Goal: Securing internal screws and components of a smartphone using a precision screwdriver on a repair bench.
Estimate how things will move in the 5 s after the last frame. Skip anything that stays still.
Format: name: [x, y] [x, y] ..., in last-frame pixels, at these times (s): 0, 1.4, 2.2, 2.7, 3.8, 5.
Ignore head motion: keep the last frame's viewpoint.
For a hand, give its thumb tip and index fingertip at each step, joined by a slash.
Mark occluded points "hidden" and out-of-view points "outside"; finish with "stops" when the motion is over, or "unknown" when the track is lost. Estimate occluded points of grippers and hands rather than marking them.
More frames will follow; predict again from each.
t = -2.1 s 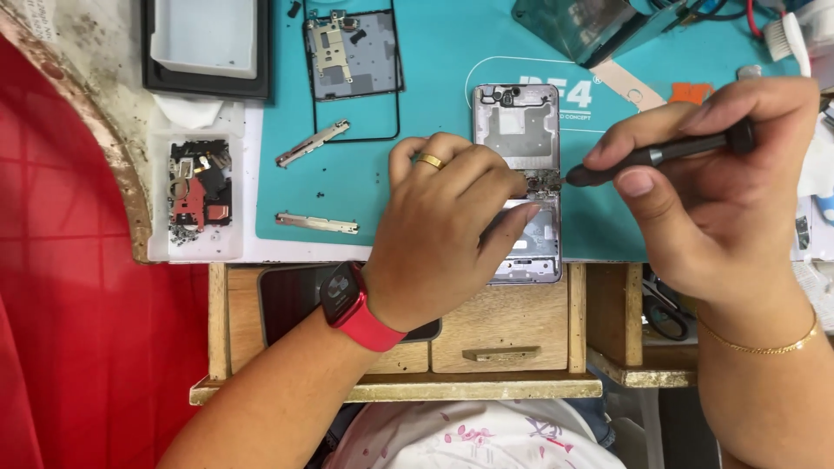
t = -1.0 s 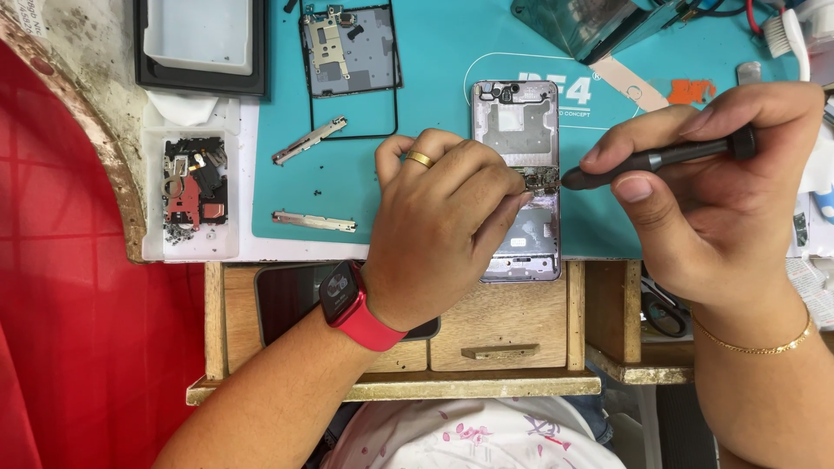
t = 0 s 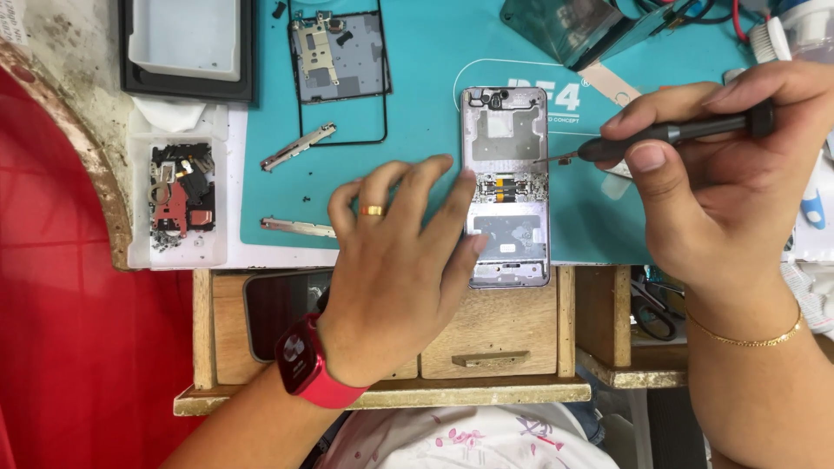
black precision screwdriver: [670, 134] [584, 159] [543, 151] [544, 155] [556, 225] [672, 175]
left hand: [481, 234]/[470, 182] [509, 262]/[501, 194] [509, 275]/[481, 225] [515, 301]/[476, 197] [523, 289]/[488, 191] [264, 153]/[269, 153]
right hand: [640, 144]/[722, 107] [556, 169]/[610, 120] [508, 179]/[545, 122] [519, 178]/[530, 130] [590, 202]/[553, 202] [662, 173]/[652, 171]

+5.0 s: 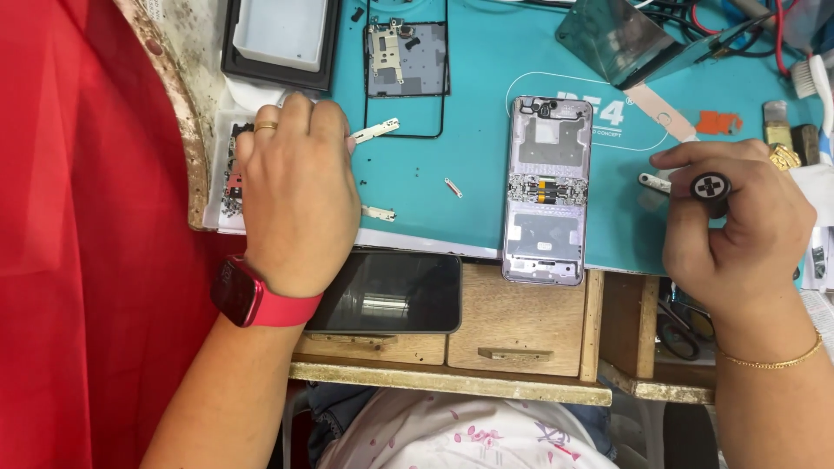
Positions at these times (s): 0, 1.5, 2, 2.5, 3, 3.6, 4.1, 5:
black precision screwdriver: [709, 193] [612, 192] [674, 167] [415, 135] [463, 136] [490, 126] [554, 131] [657, 177]
silver metal hinge strip: [364, 134] [545, 179] [539, 179] [539, 179] [539, 179] [539, 179] [539, 179] [558, 174]
left hand: [333, 141]/[337, 142] [450, 99]/[467, 83] [268, 33]/[265, 11] [225, 38]/[206, 24] [310, 37]/[317, 17] [397, 161]/[391, 165] [355, 148]/[373, 160] [551, 178]/[537, 177]
right hand: [700, 191]/[690, 187] [601, 190]/[592, 178] [653, 169]/[605, 137] [407, 139]/[413, 127] [460, 135]/[475, 108] [493, 126]/[516, 99] [558, 130]/[588, 105] [669, 187]/[714, 159]

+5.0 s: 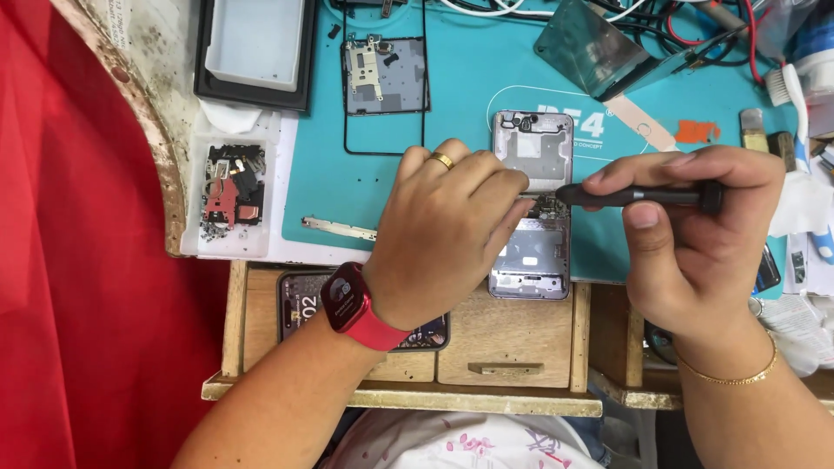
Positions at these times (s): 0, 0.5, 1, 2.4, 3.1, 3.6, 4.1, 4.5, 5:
black precision screwdriver: [631, 197] [632, 196] [697, 170] [647, 186] [634, 167] [638, 172] [615, 178] [698, 170] [656, 193]
left hand: [529, 196]/[515, 195] [521, 180]/[502, 204] [526, 189]/[517, 192] [501, 214]/[520, 225] [507, 214]/[521, 221] [511, 215]/[521, 225] [515, 215]/[522, 222] [526, 200]/[523, 202] [535, 203]/[514, 199]
right hand: [642, 207]/[685, 179] [645, 205]/[686, 177] [712, 179]/[760, 145] [651, 200]/[665, 163] [587, 177]/[656, 143] [575, 193]/[649, 150] [589, 189]/[614, 159] [672, 178]/[755, 148] [634, 204]/[711, 182]

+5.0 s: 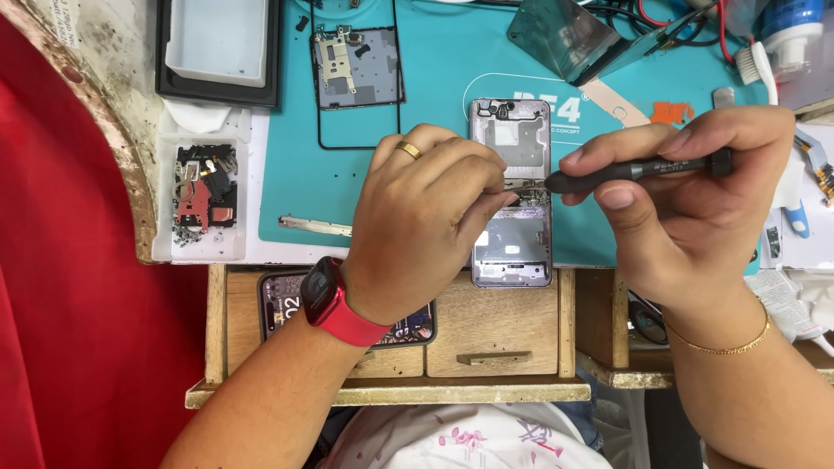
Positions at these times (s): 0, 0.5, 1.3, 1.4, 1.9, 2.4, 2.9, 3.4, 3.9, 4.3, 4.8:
black precision screwdriver: [633, 171] [620, 178] [550, 174] [548, 175] [510, 166] [510, 164] [508, 163] [515, 156] [511, 153] [516, 155] [584, 123]
left hand: [516, 188]/[494, 185] [521, 191]/[491, 192] [465, 176]/[463, 160] [467, 175]/[459, 158] [466, 177]/[458, 162] [464, 185]/[456, 158] [465, 181]/[454, 167] [464, 182]/[454, 166] [464, 183]/[454, 165] [462, 183]/[455, 166] [448, 185]/[482, 160]
right hand: [612, 183]/[687, 157] [600, 188]/[677, 163] [546, 184]/[584, 144] [545, 182]/[581, 146] [516, 172]/[509, 145] [526, 177]/[522, 145] [499, 181]/[528, 132] [483, 167]/[545, 126] [490, 176]/[539, 121] [484, 166]/[535, 132] [557, 149]/[596, 70]

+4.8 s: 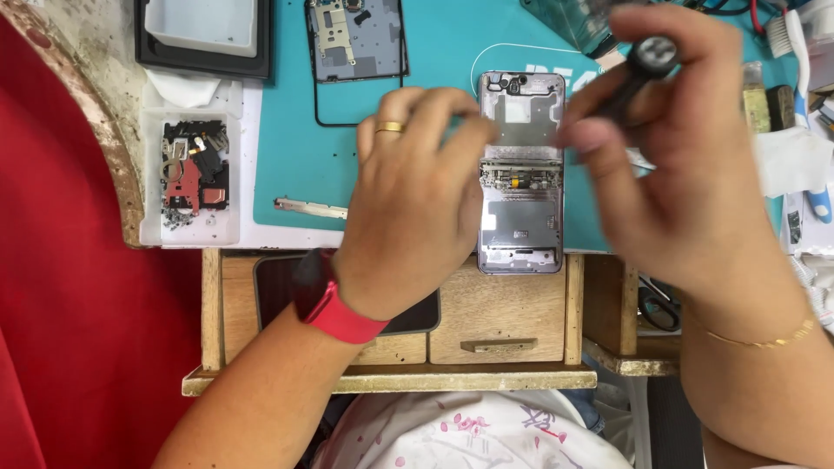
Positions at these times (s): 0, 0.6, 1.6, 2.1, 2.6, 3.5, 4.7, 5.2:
opened foldable smartphone: [521, 175] [523, 178] [528, 174] [522, 292] [506, 311] [523, 269] [536, 242] [585, 188]
black precision screwdriver: [625, 89] [676, 155] [718, 140] stops
left hand: [453, 167]/[490, 139] [461, 205]/[499, 180] [556, 240]/[458, 85] [512, 412]/[577, 223] [515, 412]/[596, 260] [538, 388]/[591, 206] [553, 367]/[586, 181] [537, 217]/[559, 205]
right hand: [574, 126]/[621, 36] [677, 175]/[669, 142] [557, 291]/[566, 266] [679, 352]/[663, 264] [555, 307]/[552, 336] [520, 365]/[557, 282] [523, 341]/[556, 292] [622, 252]/[587, 210]

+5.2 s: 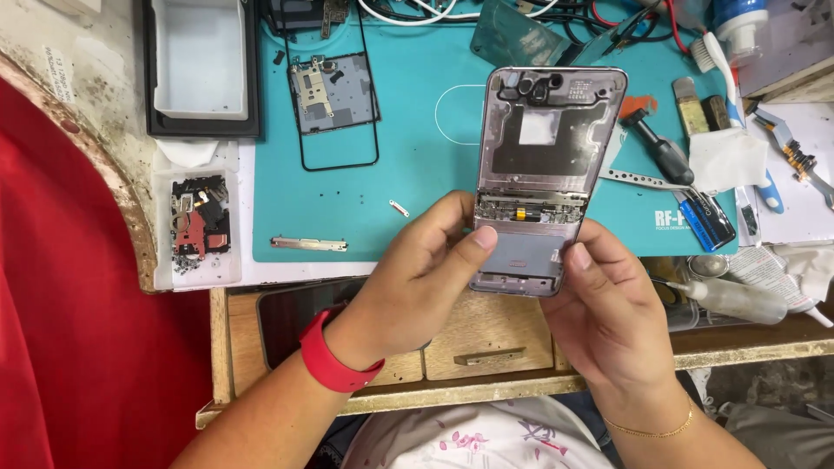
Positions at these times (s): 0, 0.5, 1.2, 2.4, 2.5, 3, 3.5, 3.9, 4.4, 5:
opened foldable smartphone: [532, 202] [517, 203] [488, 207] [476, 200] [477, 202] [473, 202] [478, 202] [472, 207] stops
left hand: [489, 231]/[513, 218] [503, 243]/[520, 214] [477, 232]/[467, 259] [468, 225]/[481, 208] [467, 229]/[481, 203] [464, 227]/[478, 202] [467, 234]/[425, 278] [442, 188]/[444, 139] [432, 196]/[452, 167] [436, 197]/[451, 169]
right hand: [576, 255]/[544, 221] [561, 255]/[537, 221] [533, 199]/[550, 192] [479, 310]/[506, 251] [476, 300]/[505, 254] [483, 292]/[497, 247] [489, 299]/[515, 243] [483, 292]/[503, 244] [486, 291]/[503, 238] [492, 298]/[515, 239]

